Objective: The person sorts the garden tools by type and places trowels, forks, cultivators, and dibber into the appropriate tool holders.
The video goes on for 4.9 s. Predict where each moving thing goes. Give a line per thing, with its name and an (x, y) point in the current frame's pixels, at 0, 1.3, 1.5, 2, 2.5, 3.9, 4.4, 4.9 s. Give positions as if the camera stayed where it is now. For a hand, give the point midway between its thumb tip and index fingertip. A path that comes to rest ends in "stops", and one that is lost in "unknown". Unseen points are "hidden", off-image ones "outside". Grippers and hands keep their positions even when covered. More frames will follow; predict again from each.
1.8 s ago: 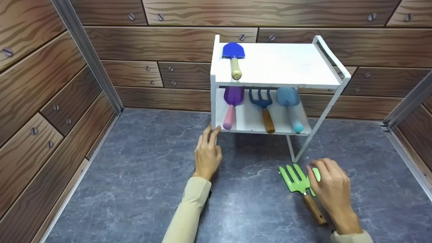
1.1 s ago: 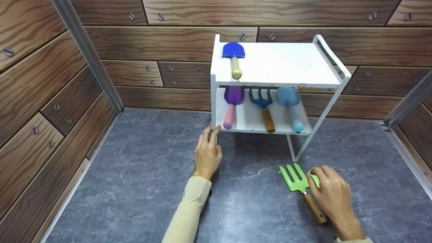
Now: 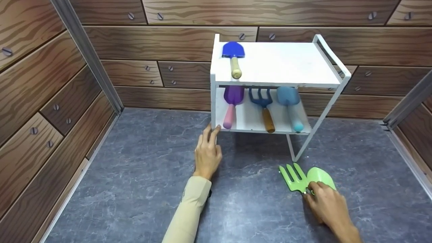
green garden fork with wooden handle: (302, 188) (303, 187) (303, 184) (303, 184) (301, 180) (300, 167) (299, 161) (298, 149)
right hand: (311, 193) (312, 195) (313, 192) (313, 192) (310, 189) (309, 177) (307, 171) (306, 160)

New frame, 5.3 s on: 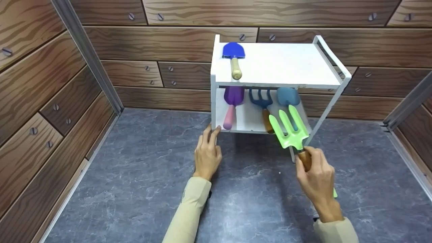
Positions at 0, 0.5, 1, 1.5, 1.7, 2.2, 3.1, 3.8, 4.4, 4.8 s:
green garden fork with wooden handle: (297, 144) (297, 138) (298, 131) (297, 129) (298, 127) (300, 120) (298, 105) (299, 91) (287, 80) (282, 73)
right hand: (306, 155) (305, 149) (306, 142) (305, 140) (307, 139) (308, 132) (316, 128) (332, 118) (314, 114) (303, 102)

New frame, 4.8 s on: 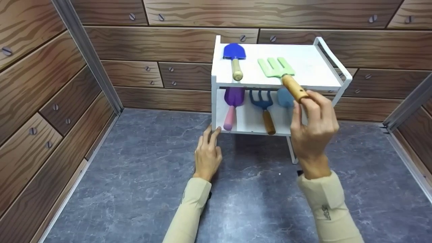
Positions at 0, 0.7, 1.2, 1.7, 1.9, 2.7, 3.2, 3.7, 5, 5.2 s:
green garden fork with wooden handle: (283, 74) (277, 63) stops
right hand: (304, 104) (292, 88) (290, 86) (295, 96) (299, 101) (305, 118) (309, 130) (313, 141) (321, 161) (322, 164)

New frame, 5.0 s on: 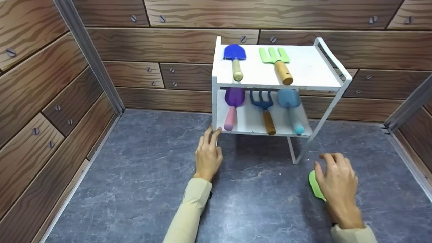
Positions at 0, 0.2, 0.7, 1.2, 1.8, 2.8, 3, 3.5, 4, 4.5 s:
green trowel with wooden handle: (319, 190) (319, 190) (319, 190) (319, 190) (319, 190) (325, 192) (325, 192) (325, 193) (325, 188) (327, 181)
right hand: (321, 162) (323, 164) (326, 169) (328, 175) (329, 182) (329, 200) (331, 205) (332, 204) (331, 194) (331, 188)

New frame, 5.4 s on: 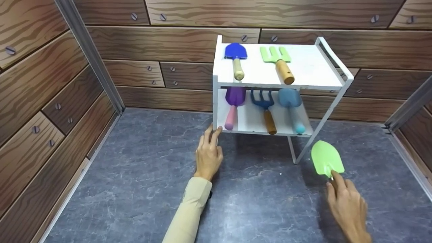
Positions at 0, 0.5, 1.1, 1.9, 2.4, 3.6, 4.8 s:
green trowel with wooden handle: (330, 168) (330, 166) (329, 163) (331, 155) (332, 148) (336, 132) (334, 123)
right hand: (332, 179) (332, 177) (332, 175) (333, 167) (333, 160) (338, 144) (343, 140)

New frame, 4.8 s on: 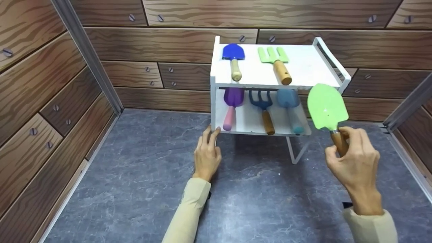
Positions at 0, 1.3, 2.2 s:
green trowel with wooden handle: (331, 123) (326, 86) hidden
right hand: (341, 140) (358, 105) unknown

